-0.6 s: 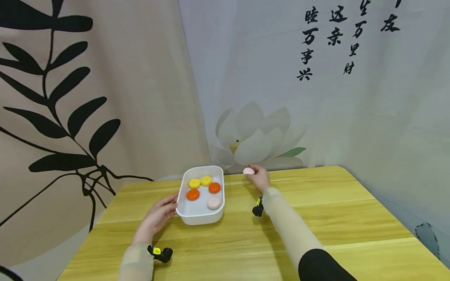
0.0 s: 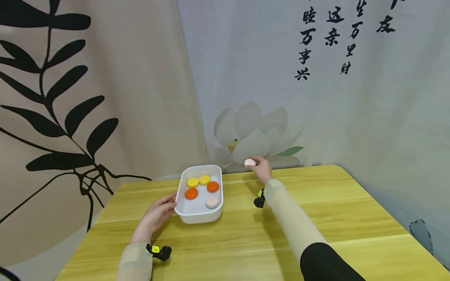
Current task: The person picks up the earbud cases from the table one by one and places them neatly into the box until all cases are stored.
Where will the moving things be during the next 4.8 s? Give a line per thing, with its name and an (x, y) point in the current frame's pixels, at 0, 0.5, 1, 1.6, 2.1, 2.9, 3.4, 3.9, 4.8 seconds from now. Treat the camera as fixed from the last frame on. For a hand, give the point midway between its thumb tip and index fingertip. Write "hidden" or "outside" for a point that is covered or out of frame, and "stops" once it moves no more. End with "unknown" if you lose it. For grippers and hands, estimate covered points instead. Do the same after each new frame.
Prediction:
pale pink earbud case: (250, 162) (252, 160) (252, 160) (250, 162) (245, 161) (236, 162) (231, 162) (226, 160) (218, 158)
right hand: (245, 162) (246, 159) (246, 159) (245, 161) (239, 161) (230, 163) (226, 162) (221, 161) (213, 158)

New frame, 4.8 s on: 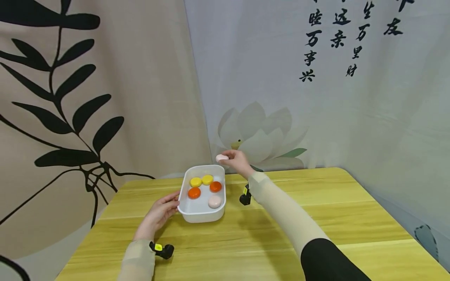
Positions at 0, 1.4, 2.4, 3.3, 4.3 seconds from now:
pale pink earbud case: (221, 158) (210, 157) (204, 160) (204, 167) (202, 187)
right hand: (216, 158) (204, 157) (198, 160) (197, 167) (199, 171)

